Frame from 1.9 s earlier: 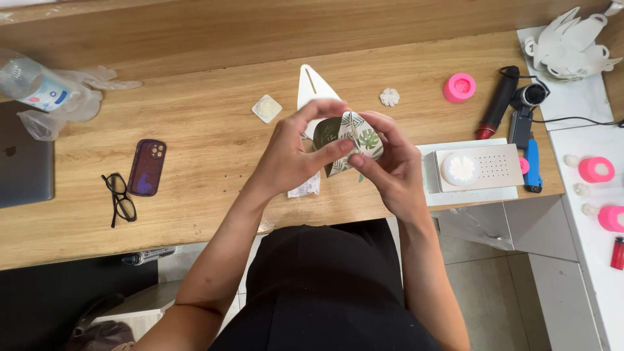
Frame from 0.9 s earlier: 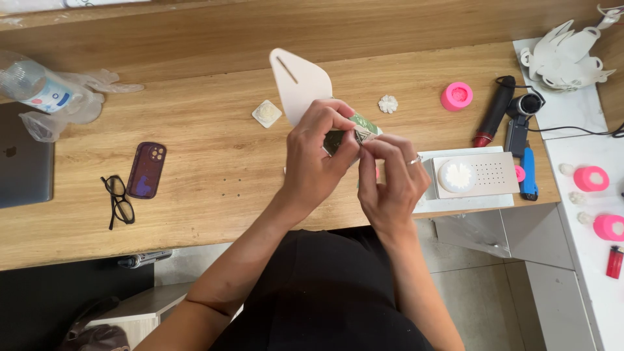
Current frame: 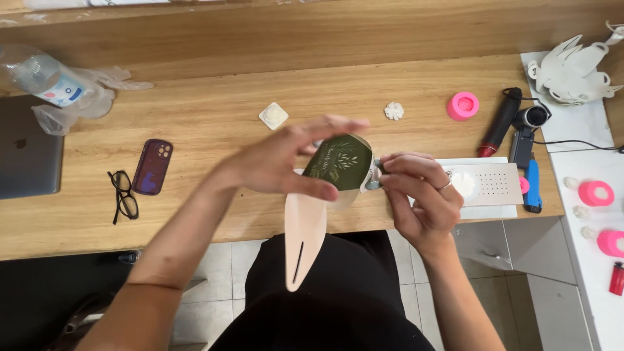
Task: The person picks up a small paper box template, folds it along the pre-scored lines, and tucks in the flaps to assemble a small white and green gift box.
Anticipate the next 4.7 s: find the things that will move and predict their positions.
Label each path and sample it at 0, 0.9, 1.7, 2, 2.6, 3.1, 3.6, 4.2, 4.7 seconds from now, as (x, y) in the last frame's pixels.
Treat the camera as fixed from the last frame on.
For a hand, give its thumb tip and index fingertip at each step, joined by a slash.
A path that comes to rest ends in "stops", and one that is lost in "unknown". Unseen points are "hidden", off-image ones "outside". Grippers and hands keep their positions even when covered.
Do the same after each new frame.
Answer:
white and green leaf-print paper gift box: (339, 168) (356, 186) (351, 170) (353, 167) (353, 167) (352, 171) (349, 169) (358, 166) (354, 167)
left hand: (337, 194)/(359, 121) (363, 185)/(367, 164) (368, 183)/(364, 152) (375, 185)/(368, 149) (373, 177)/(364, 151) (352, 144)/(361, 135) (354, 150)/(359, 144) (356, 147)/(358, 143) (338, 136)/(355, 135)
right hand: (384, 177)/(386, 175) (390, 157)/(386, 172) (371, 172)/(386, 158) (369, 172)/(386, 164) (373, 159)/(384, 152) (386, 145)/(378, 141) (373, 164)/(372, 157) (376, 148)/(371, 131) (396, 158)/(413, 127)

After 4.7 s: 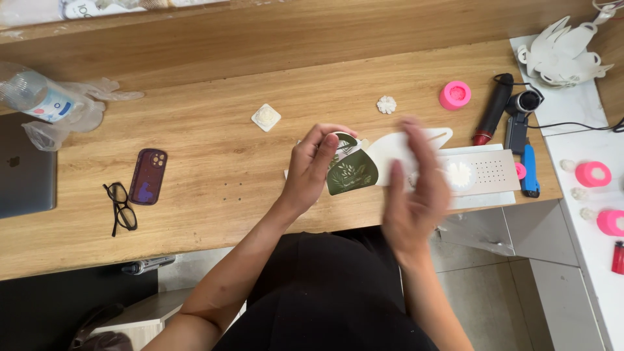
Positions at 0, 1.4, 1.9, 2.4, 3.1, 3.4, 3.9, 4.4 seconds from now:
white and green leaf-print paper gift box: (350, 166) (351, 173) (361, 159) (360, 164) (361, 158) (364, 158) (352, 162) (337, 169)
left hand: (334, 135)/(350, 134) (350, 161)/(340, 152) (348, 157)/(350, 142) (355, 158)/(345, 152) (359, 169)/(359, 162) (355, 169)/(360, 166) (344, 150)/(343, 145) (339, 153)/(344, 139)
right hand: (392, 156)/(407, 124) (392, 164)/(393, 139) (395, 163)/(401, 143) (383, 168)/(393, 142) (364, 174)/(374, 162) (365, 176)/(372, 164) (387, 176)/(396, 137) (354, 175)/(355, 152)

